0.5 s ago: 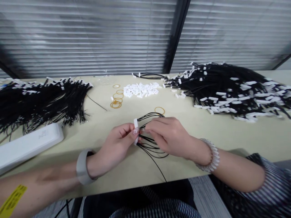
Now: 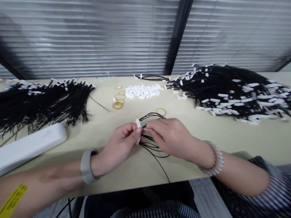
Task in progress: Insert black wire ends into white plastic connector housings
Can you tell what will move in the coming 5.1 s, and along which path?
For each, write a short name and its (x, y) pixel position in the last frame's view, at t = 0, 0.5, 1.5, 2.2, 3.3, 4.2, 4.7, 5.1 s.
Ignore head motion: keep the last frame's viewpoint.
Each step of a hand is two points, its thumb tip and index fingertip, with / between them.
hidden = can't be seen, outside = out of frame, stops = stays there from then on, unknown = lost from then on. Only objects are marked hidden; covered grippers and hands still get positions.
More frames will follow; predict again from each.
black wire harness with white connectors: (148, 134) (148, 134) (148, 133) (147, 136) (145, 137) (144, 141) (145, 136) (144, 137)
left hand: (143, 129)/(141, 139) (143, 130)/(142, 139) (143, 130)/(140, 141) (140, 124)/(138, 136) (139, 125)/(136, 136) stops
right hand: (150, 129)/(151, 133) (151, 129)/(153, 134) (152, 133)/(150, 139) (151, 133)/(149, 136) (148, 133)/(148, 137) (145, 136)/(146, 138) stops

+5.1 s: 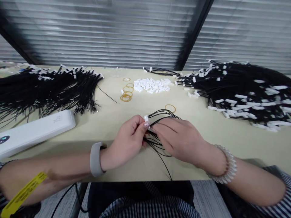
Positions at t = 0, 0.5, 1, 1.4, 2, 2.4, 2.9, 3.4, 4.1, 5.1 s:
black wire harness with white connectors: (154, 132) (154, 131) (155, 124) (155, 133) (155, 138) (157, 137) (156, 137) (158, 135) (158, 137) (158, 141)
left hand: (148, 121)/(144, 132) (148, 123)/(144, 132) (148, 124)/(143, 132) (150, 119)/(147, 130) (154, 121)/(150, 135) (151, 120)/(148, 134) (149, 120)/(148, 134) (151, 121)/(150, 134) (150, 129)/(149, 135) (155, 137)/(151, 146)
right hand: (157, 131)/(154, 133) (155, 138)/(154, 136) (154, 140)/(151, 138) (157, 127)/(157, 132) (165, 128)/(161, 134) (172, 125)/(170, 131) (164, 129)/(163, 135) (165, 128)/(163, 135) (159, 130)/(159, 139) (157, 134)/(159, 147)

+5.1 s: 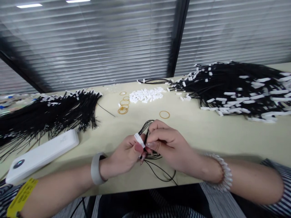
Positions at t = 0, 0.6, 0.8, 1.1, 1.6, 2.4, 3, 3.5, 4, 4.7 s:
black wire harness with white connectors: (149, 147) (150, 138) (150, 142) (152, 141) (153, 137) (154, 142) (153, 143) (155, 134) (155, 134) (156, 137)
left hand: (145, 144)/(146, 154) (147, 133)/(143, 140) (146, 134)/(145, 148) (147, 136)/(147, 148) (147, 142)/(148, 152) (152, 142)/(151, 154) (151, 140)/(152, 152) (143, 133)/(148, 142) (144, 135)/(148, 145) (148, 142)/(149, 155)
right hand: (148, 142)/(149, 153) (158, 132)/(153, 140) (158, 134)/(153, 143) (162, 130)/(156, 138) (161, 136)/(162, 143) (160, 140)/(160, 147) (159, 133)/(162, 145) (189, 152)/(194, 158) (204, 102)/(203, 71) (173, 131)/(185, 137)

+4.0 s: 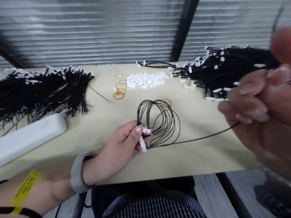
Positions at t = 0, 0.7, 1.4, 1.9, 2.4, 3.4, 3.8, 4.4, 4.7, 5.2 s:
black wire harness with white connectors: (158, 125) (159, 128) (160, 129) (160, 129) (157, 134) (153, 131) (151, 129) (154, 135) stops
left hand: (144, 125)/(147, 136) (147, 132)/(147, 147) (148, 135)/(148, 152) (148, 137)/(148, 153) (148, 134)/(148, 149) (147, 131)/(144, 147) (144, 130)/(146, 144) (148, 129)/(148, 143) (148, 131)/(146, 148) (149, 128)/(147, 144)
right hand: (235, 85)/(251, 32) (181, 122)/(196, 130) (179, 123)/(193, 130) (173, 116)/(190, 123) (165, 126)/(175, 135) (156, 128)/(168, 135) (155, 122)/(167, 129) (157, 126)/(166, 133) (155, 128)/(164, 135) (155, 130)/(159, 137)

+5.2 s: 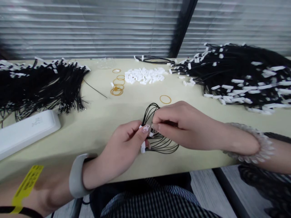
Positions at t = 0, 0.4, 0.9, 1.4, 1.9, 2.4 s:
left hand: (151, 126)/(148, 142) (150, 125)/(146, 142) (148, 126)/(144, 142) stops
right hand: (158, 127)/(161, 134) (153, 130)/(161, 138) (162, 122)/(171, 131) (155, 127)/(166, 137) (154, 128)/(163, 138) (153, 130)/(166, 138)

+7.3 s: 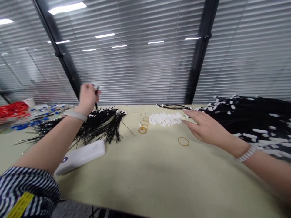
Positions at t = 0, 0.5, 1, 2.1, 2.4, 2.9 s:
right hand: (191, 126)/(184, 123) (181, 131)/(172, 126) (163, 136)/(157, 116) unknown

